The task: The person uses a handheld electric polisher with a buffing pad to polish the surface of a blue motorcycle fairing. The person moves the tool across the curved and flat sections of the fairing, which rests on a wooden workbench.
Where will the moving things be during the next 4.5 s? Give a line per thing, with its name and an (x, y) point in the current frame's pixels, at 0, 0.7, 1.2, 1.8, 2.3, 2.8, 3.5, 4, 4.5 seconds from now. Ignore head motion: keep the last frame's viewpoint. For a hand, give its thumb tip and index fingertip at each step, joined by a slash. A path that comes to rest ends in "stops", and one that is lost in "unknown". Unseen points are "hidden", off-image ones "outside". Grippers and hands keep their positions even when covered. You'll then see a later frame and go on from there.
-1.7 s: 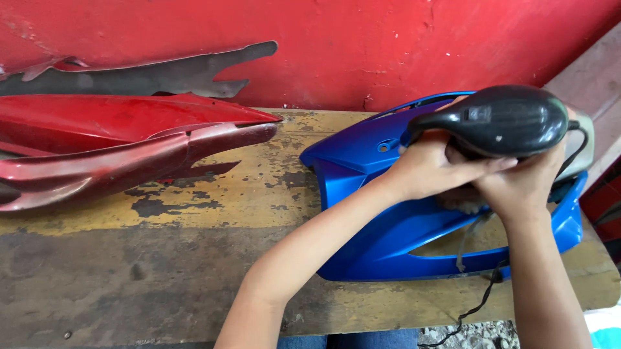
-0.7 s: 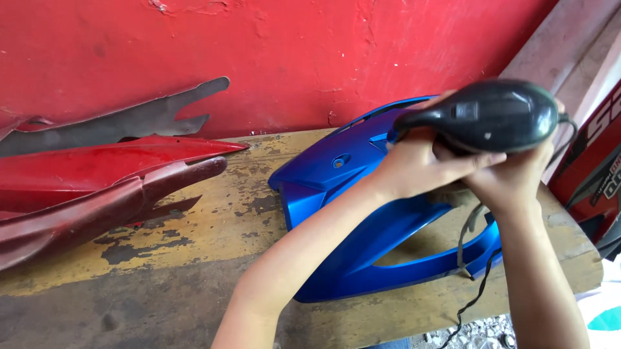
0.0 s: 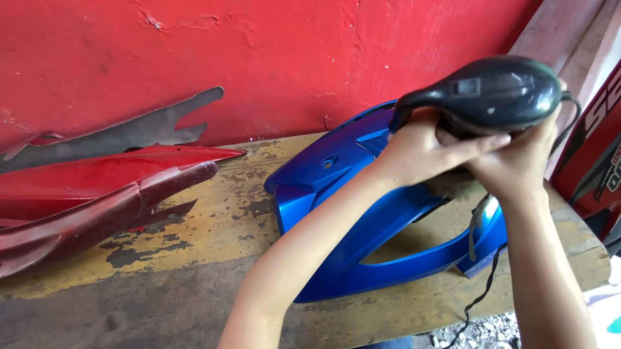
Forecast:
black electric polisher with buffing pad: (488, 111) (538, 128) (556, 108) (605, 100) outside outside outside outside outside
left hand: (498, 154)/(490, 130) (546, 162)/(532, 103) (570, 143)/(564, 90) outside/(609, 84) outside outside outside outside outside
right hand: (447, 132)/(512, 88) (488, 137)/(539, 103) (508, 121)/(577, 89) (546, 115)/outside (560, 131)/outside (564, 170)/outside (582, 190)/outside (578, 208)/outside (591, 217)/outside

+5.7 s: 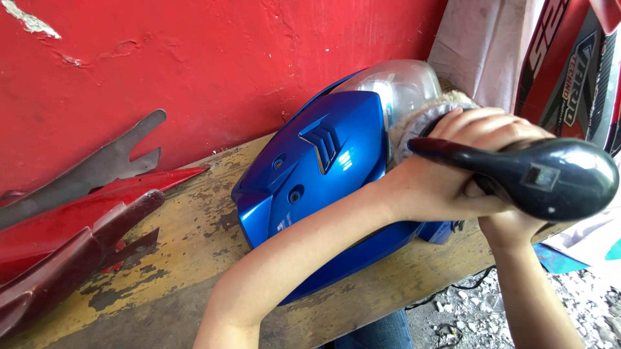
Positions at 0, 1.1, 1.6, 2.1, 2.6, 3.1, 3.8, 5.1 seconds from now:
black electric polisher with buffing pad: (514, 167) (509, 187) (508, 199) (501, 203) (479, 201) (454, 200) (446, 211) (415, 241)
left hand: (513, 209)/(532, 130) (510, 231)/(529, 152) (509, 239)/(534, 172) (499, 246)/(525, 177) (477, 243)/(493, 180) (452, 239)/(467, 178) (439, 248)/(455, 185) (387, 278)/(394, 220)
right hand: (476, 173)/(492, 161) (474, 185)/(486, 175) (478, 197)/(479, 196) (461, 204)/(468, 197) (441, 208)/(448, 197) (417, 218)/(437, 181) (418, 217)/(440, 184) (403, 244)/(417, 222)

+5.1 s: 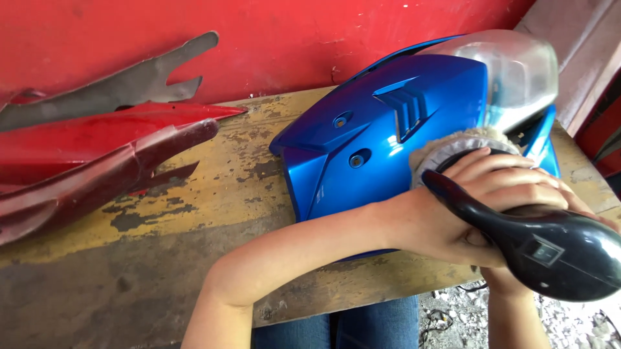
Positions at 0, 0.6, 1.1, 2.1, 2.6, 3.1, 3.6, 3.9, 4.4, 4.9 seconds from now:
black electric polisher with buffing pad: (522, 228) (481, 227) (462, 228) (431, 232) (421, 237) (410, 248) (388, 255) (358, 269) (342, 272) (331, 274)
left hand: (514, 260)/(557, 199) (467, 265)/(499, 200) (442, 263)/(471, 205) (410, 273)/(422, 210) (395, 271)/(413, 219) (396, 289)/(408, 232) (383, 288)/(382, 239) (368, 293)/(356, 256) (349, 279)/(346, 260) (334, 279)/(328, 258)
right hand: (479, 228)/(495, 209) (433, 220)/(468, 180) (424, 213)/(463, 176) (474, 199)/(454, 181) (479, 212)/(450, 202) (461, 239)/(450, 234) (426, 235)/(417, 229) (379, 263)/(386, 253) (373, 279)/(355, 261) (356, 273)/(353, 254)

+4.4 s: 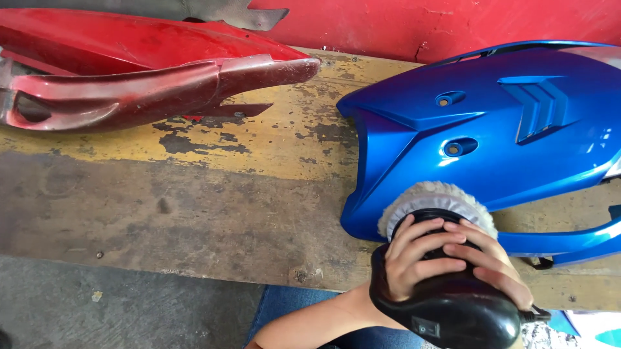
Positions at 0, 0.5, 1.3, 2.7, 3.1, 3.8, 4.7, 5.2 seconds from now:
black electric polisher with buffing pad: (448, 276) (432, 275) (428, 277) (400, 248) (460, 259) (512, 311) outside outside
left hand: (458, 287)/(465, 267) (445, 282)/(445, 259) (435, 279)/(431, 258) (409, 263)/(396, 231) (475, 283)/(478, 244) (524, 321)/(541, 307) outside outside
right hand: (480, 295)/(472, 271) (453, 281)/(457, 261) (450, 278)/(445, 261) (395, 258)/(411, 233) (461, 259)/(473, 249) (517, 317)/(525, 312) outside outside

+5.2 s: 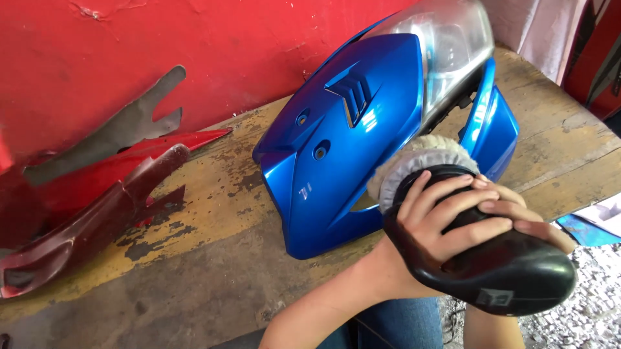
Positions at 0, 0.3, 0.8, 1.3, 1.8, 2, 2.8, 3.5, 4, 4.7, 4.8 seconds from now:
black electric polisher with buffing pad: (475, 238) (490, 244) (510, 224) (533, 211) (550, 191) (566, 166) (609, 162) outside outside outside outside
left hand: (489, 269)/(505, 227) (497, 267)/(518, 226) (523, 267)/(541, 210) (551, 254)/(571, 192) (563, 233)/(593, 163) (583, 211)/(609, 139) outside outside outside outside outside
right hand: (514, 251)/(518, 224) (528, 252)/(535, 230) (554, 236)/(561, 213) (567, 218)/(588, 196) (579, 211)/(615, 182) (528, 183)/(618, 146) outside/(620, 155) outside outside (609, 109)/outside outside

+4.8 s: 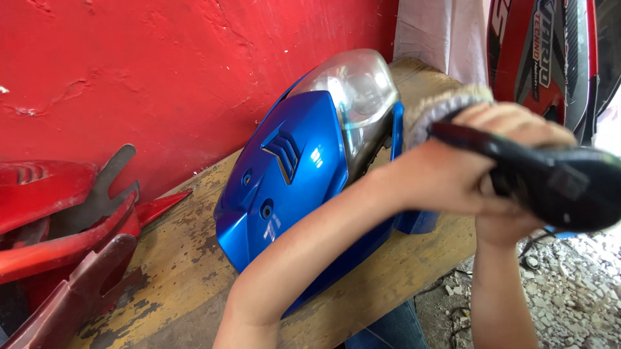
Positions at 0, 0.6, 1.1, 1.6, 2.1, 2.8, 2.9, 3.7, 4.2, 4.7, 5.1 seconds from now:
black electric polisher with buffing pad: (529, 170) (528, 208) (522, 225) (524, 231) (524, 229) (510, 174) (510, 154) (460, 112) (400, 87) (359, 92) (338, 106)
left hand: (529, 212)/(570, 141) (527, 247)/(575, 192) (514, 264)/(568, 212) (528, 271)/(578, 224) (533, 269)/(586, 228) (526, 218)/(559, 153) (519, 207)/(545, 131) (464, 162)/(462, 81) (392, 129)/(387, 42) (357, 132)/(341, 59) (340, 149)/(319, 82)
right hand: (530, 183)/(544, 157) (537, 227)/(530, 191) (531, 250)/(511, 225) (526, 251)/(517, 215) (525, 240)/(533, 211) (542, 209)/(530, 164) (543, 183)/(534, 147) (438, 122)/(484, 89) (375, 108)/(415, 62) (336, 115)/(362, 68) (319, 133)/(340, 94)

